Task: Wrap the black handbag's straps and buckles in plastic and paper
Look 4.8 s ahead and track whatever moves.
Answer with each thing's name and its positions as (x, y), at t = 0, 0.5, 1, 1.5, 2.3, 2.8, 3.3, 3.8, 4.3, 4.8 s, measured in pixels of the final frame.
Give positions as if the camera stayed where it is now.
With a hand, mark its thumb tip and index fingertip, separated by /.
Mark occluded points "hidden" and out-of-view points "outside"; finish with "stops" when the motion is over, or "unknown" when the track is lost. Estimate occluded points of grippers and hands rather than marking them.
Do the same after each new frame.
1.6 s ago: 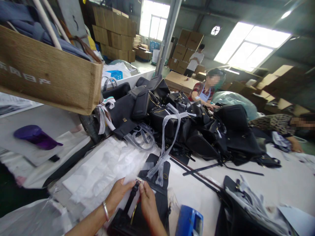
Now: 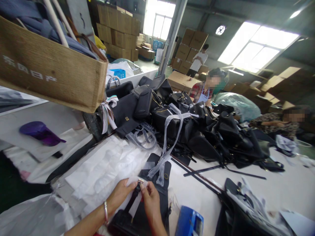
black handbag with buckled straps: (145, 203) (145, 203) (145, 203) (145, 203) (143, 205) (143, 207) (143, 207) (143, 209) (147, 216) (158, 225)
white wrapping paper sheet: (132, 197) (133, 199) (133, 199) (133, 199) (133, 198) (132, 200) (134, 200) (138, 195) (142, 199) (149, 207)
left hand: (138, 182)/(143, 181) (139, 182)/(144, 183) (140, 186)/(144, 182) (140, 186)/(144, 182) (139, 183)/(142, 187) (142, 187)/(144, 195) unknown
right hand: (143, 185)/(142, 191) (143, 185)/(143, 192) (143, 184)/(144, 192) (143, 185)/(146, 194) (142, 188)/(139, 193) (138, 193)/(142, 180) (142, 188)/(144, 192) (145, 192)/(143, 188) (146, 194)/(147, 194) (158, 203)/(151, 197)

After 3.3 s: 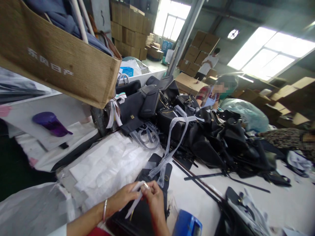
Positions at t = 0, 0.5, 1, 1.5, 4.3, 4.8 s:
black handbag with buckled straps: (144, 206) (145, 208) (148, 215) (157, 226) hidden (160, 219)
white wrapping paper sheet: (136, 198) (140, 194) (144, 198) (150, 207) hidden (146, 209)
right hand: (145, 188)/(146, 191) (147, 192)/(146, 188) (148, 194)/(148, 193) (160, 204)/(153, 198) outside outside

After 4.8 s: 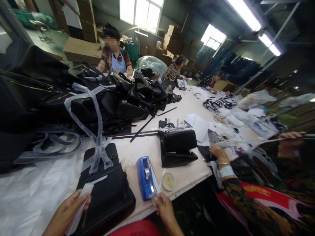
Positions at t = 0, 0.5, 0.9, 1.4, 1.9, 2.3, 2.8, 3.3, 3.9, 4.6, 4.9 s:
black handbag with buckled straps: (105, 191) (95, 202) (86, 205) (79, 204) (79, 203) (81, 206) (82, 211) (86, 208) (96, 203) (100, 200) (100, 200)
white wrapping paper sheet: (81, 205) (76, 210) (69, 214) (61, 216) (63, 214) (77, 197) (70, 214) (67, 212) (73, 210) (77, 206) (77, 206)
left hand: (91, 193)/(90, 192) (87, 192)/(90, 195) (84, 195)/(89, 194) (72, 197)/(80, 195) (68, 197)/(76, 199) (81, 195)/(85, 195) (69, 207)/(78, 209) (63, 210)/(75, 209) (75, 208)/(82, 208) (80, 206)/(84, 205) (80, 208)/(83, 206)
right hand: (155, 196)/(156, 202) (122, 195)/(118, 196) (90, 193)/(81, 198) (85, 188)/(82, 182) (87, 186)/(86, 189) (79, 191)/(85, 194) (80, 188)/(87, 192) (71, 210)/(79, 211) (82, 210)/(80, 210) (152, 189)/(152, 192) (153, 194)/(154, 198)

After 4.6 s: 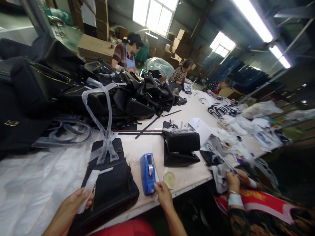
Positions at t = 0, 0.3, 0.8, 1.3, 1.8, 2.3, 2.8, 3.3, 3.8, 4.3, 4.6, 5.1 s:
black handbag with buckled straps: (108, 187) (108, 188) (108, 188) (90, 194) (70, 203) (73, 196) (76, 193) (84, 189) (90, 186) (93, 188) (98, 186) (102, 175)
white wrapping paper sheet: (89, 190) (89, 190) (89, 190) (90, 190) (91, 190) (91, 191) (89, 191) (82, 197) (87, 195) (82, 197) stops
left hand: (92, 190)/(93, 190) (92, 192)/(93, 191) (92, 191)/(94, 190) (87, 188)/(90, 192) (85, 193)/(89, 193) (86, 192)/(88, 193) (81, 185)/(85, 194) (79, 187)/(84, 192) (85, 184)/(87, 195) (74, 188)/(73, 198) (68, 181)/(71, 189) (128, 172)/(128, 172)
right hand: (156, 184)/(155, 187) (157, 189)/(157, 193) (157, 192)/(158, 199) (133, 191)/(130, 190) (91, 191)/(83, 196) (94, 188)/(88, 176) (90, 190)/(85, 178) (87, 188)/(78, 187) (92, 190)/(84, 184) (128, 171)/(126, 170) (126, 176)/(128, 167) (128, 169)/(126, 166)

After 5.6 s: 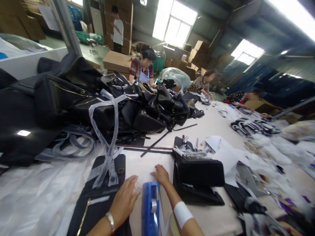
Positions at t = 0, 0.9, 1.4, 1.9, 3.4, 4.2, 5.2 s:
black handbag with buckled straps: (102, 203) (102, 203) outside outside outside outside outside
white wrapping paper sheet: (149, 172) (129, 179) (69, 235) (76, 235) (109, 221) (112, 223) (114, 224)
left hand: (138, 191)/(138, 178) (113, 171)/(120, 173) (68, 216)/(82, 210) (77, 217)/(89, 204) (109, 208)/(118, 195) (120, 215)/(128, 198) (125, 212)/(130, 203)
right hand: (153, 173)/(156, 168) (136, 171)/(138, 175) (121, 196)/(126, 196) (119, 203)/(122, 196) (125, 197)/(123, 197) (127, 196)/(128, 193) (128, 198)/(129, 197)

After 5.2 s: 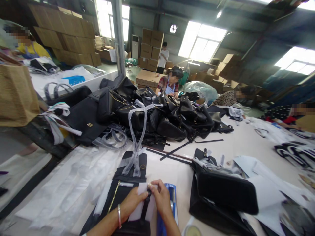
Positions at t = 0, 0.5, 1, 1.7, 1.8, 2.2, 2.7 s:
left hand: (150, 193)/(152, 189) (149, 189)/(152, 183) (150, 190)/(153, 184) (147, 189)/(151, 183) stops

